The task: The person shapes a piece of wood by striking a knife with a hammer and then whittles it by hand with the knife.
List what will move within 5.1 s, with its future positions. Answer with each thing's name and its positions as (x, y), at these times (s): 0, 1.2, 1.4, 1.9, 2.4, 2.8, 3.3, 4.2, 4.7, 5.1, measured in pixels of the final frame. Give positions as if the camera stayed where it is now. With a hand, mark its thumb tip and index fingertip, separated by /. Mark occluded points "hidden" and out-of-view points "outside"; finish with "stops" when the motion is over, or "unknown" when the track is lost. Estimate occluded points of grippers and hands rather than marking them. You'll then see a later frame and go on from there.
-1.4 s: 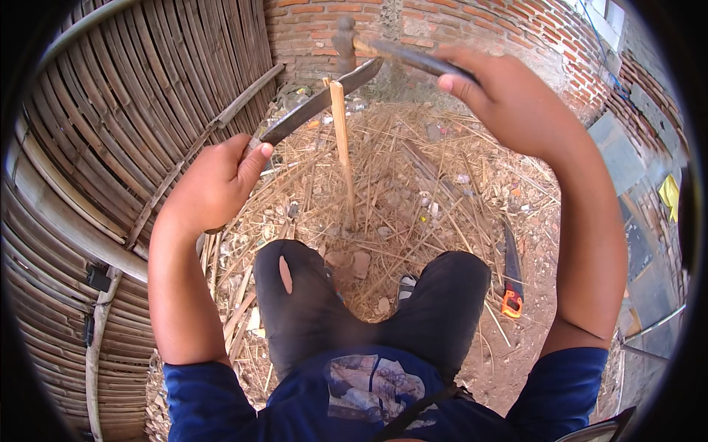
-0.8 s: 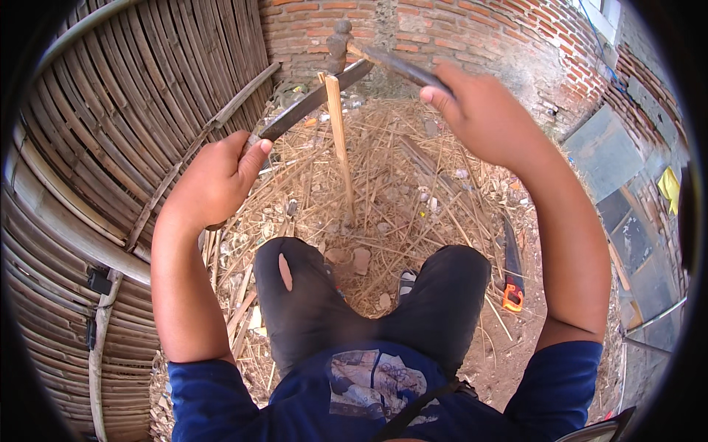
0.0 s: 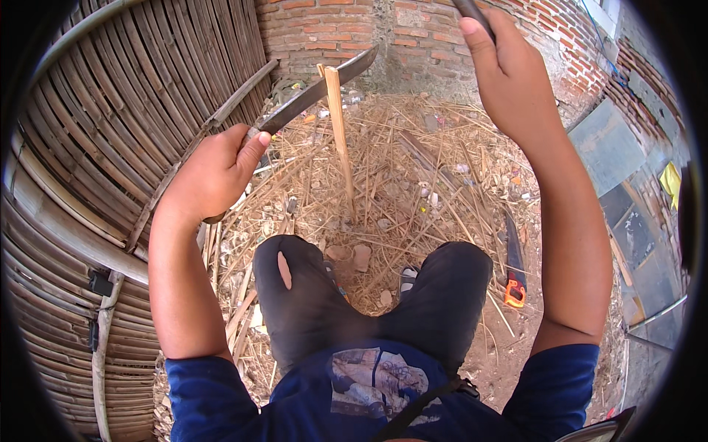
long-bladed knife: (306, 98) (302, 107) (307, 106) (298, 109) (302, 114) (307, 111) (300, 114) (305, 116) stops
hammer: (469, 10) (377, 69) (445, 21) (385, 47) (372, 86) (442, 21) (400, 40) (404, 63) (438, 28) (377, 86)
left hand: (268, 136)/(245, 158) (262, 144)/(239, 164) (269, 143)/(243, 165) (262, 146)/(239, 169) (267, 151)/(242, 172) (270, 150)/(245, 169) (265, 152)/(241, 172) (271, 154)/(244, 173) (270, 157)/(244, 175) (275, 155)/(249, 172)
right hand: (462, 29)/(466, 28) (419, 87)/(421, 85) (456, 57)/(445, 24) (438, 73)/(422, 33) (412, 112)/(400, 87) (455, 64)/(452, 53) (442, 75)/(444, 90) (440, 90)/(448, 103) (452, 64)/(449, 70) (412, 116)/(426, 122)

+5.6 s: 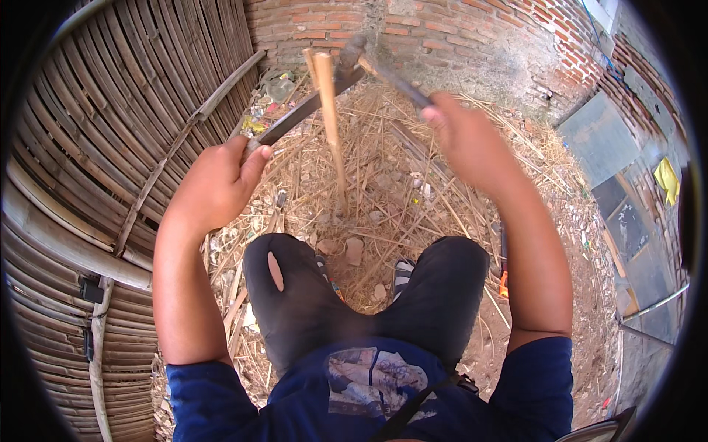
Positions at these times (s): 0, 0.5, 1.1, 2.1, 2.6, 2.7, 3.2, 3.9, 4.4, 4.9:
long-bladed knife: (300, 113) (297, 114) (296, 121) (309, 122) (315, 125) (315, 124) (315, 122) (313, 121) (318, 131) (317, 125)
hammer: (393, 78) (456, 19) (421, 32) (383, 93) (435, 47) (451, 45) (407, 63) (398, 69) (376, 115) (445, 54)
left hand: (268, 149)/(241, 168) (263, 153)/(236, 172) (264, 159)/(241, 175) (275, 157)/(250, 174) (285, 161)/(258, 177) (286, 161)/(261, 176) (287, 159)/(262, 174) (287, 157)/(263, 173) (290, 164)/(263, 179) (290, 161)/(267, 174)
right hand: (435, 94)/(441, 96) (468, 55)/(461, 49) (448, 73)/(446, 80) (421, 119)/(426, 118) (452, 92)/(448, 95) (455, 94)/(454, 92) (436, 99)/(436, 105) (429, 100)/(428, 111) (402, 143)/(408, 147) (451, 102)/(443, 94)

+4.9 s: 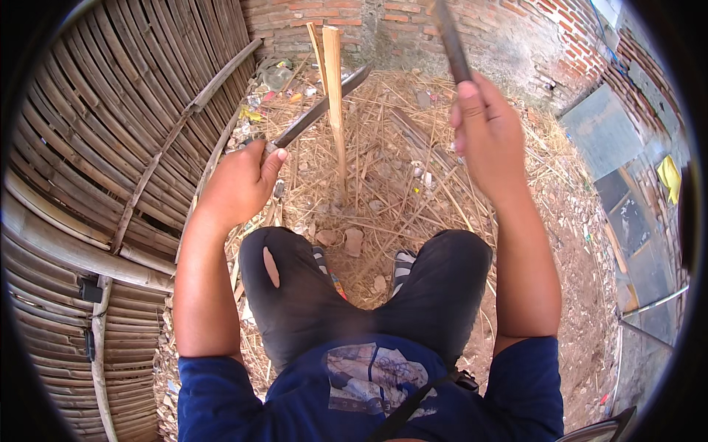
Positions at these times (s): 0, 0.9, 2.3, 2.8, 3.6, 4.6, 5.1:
long-bladed knife: (313, 114) (308, 118) (313, 123) (317, 125) (327, 136) (321, 142) (328, 141)
hammer: (450, 39) (383, 98) (385, 127) (430, 76) (429, 64) (379, 139) (416, 109)
left hand: (284, 153)/(260, 167) (280, 153)/(257, 168) (295, 157)/(273, 172) (293, 161)/(272, 175) (304, 168)/(284, 179) (300, 164)/(279, 175) (307, 174)/(286, 172)
right hand: (457, 89)/(447, 81) (406, 137)/(415, 143) (403, 161)/(407, 157) (444, 125)/(443, 116) (433, 113)/(433, 98) (393, 169)/(395, 156) (425, 142)/(420, 137)

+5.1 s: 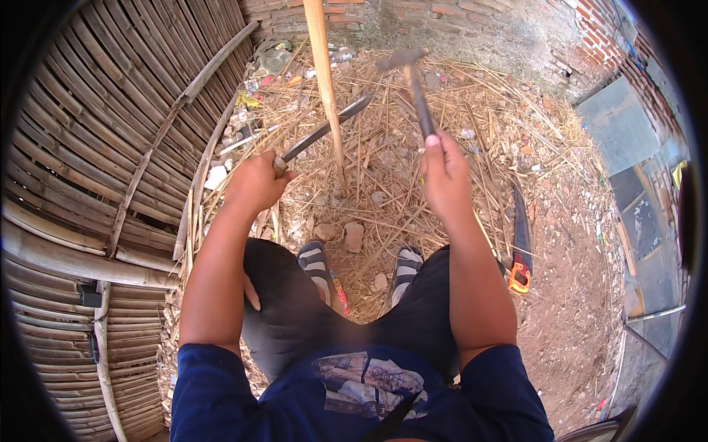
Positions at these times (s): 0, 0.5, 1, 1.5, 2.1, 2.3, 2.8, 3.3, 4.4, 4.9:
long-bladed knife: (316, 135) (326, 129) (322, 136) (327, 133) (333, 141) (330, 139) (322, 139) (319, 139) (321, 143) (325, 142)
hammer: (418, 98) (413, 97) (412, 106) (391, 116) (377, 138) (401, 106) (374, 144) (371, 127) (413, 93) (394, 90)
wooden stick: (327, 97) (339, 100) (335, 99) (343, 101) (351, 105) (346, 104) (335, 105) (331, 109) (333, 116) (340, 116)
left hand: (294, 174)/(271, 172) (297, 169)/(278, 167) (296, 175)/(277, 172) (304, 172)/(286, 167) (309, 174)/(292, 173) (307, 175)/(290, 174) (304, 174)/(286, 174) (301, 174)/(284, 174) (299, 179)/(283, 177) (308, 176)/(290, 175)
right hand: (428, 139)/(423, 131) (415, 143)/(418, 128) (413, 150)/(418, 129) (409, 150)/(410, 137) (392, 157)/(394, 156) (409, 144)/(409, 133) (397, 165)/(400, 157) (388, 155)/(392, 147) (404, 139)/(404, 123) (404, 129)/(407, 108)

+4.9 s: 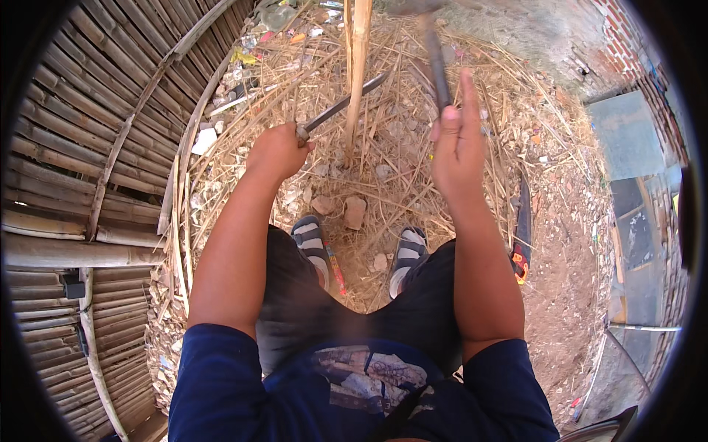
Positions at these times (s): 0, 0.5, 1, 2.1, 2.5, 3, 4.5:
hammer: (437, 61) (400, 92) (381, 118) (414, 87) (427, 74) (396, 117) (427, 81)
right hand: (446, 110)/(448, 84) (421, 118)/(414, 115) (392, 140)/(395, 140) (411, 125)/(414, 126) (421, 116)/(419, 116) (409, 137)/(411, 145) (417, 119)/(417, 132)

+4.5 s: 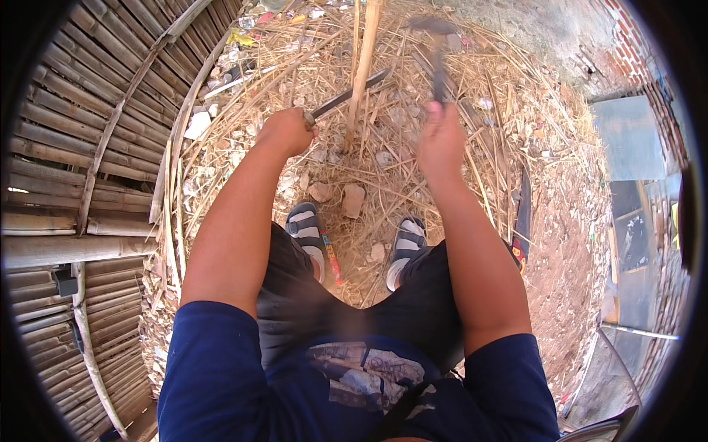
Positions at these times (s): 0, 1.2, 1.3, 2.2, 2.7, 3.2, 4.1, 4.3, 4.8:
long-bladed knife: (341, 98) (340, 96) (341, 95) (337, 99) (333, 101) (334, 104) (339, 107) (336, 108) (338, 115)
hammer: (438, 69) (420, 54) (406, 80) (410, 61) (393, 80) (380, 92) (421, 62) (379, 101) (377, 113)
right hand: (425, 108)/(425, 122) (418, 95)/(416, 114) (409, 105)/(410, 124) (417, 92)/(412, 112) (404, 101)/(405, 121) (392, 110)/(396, 127) (412, 97)/(409, 114) (389, 123)/(394, 135) (384, 131)/(391, 144)

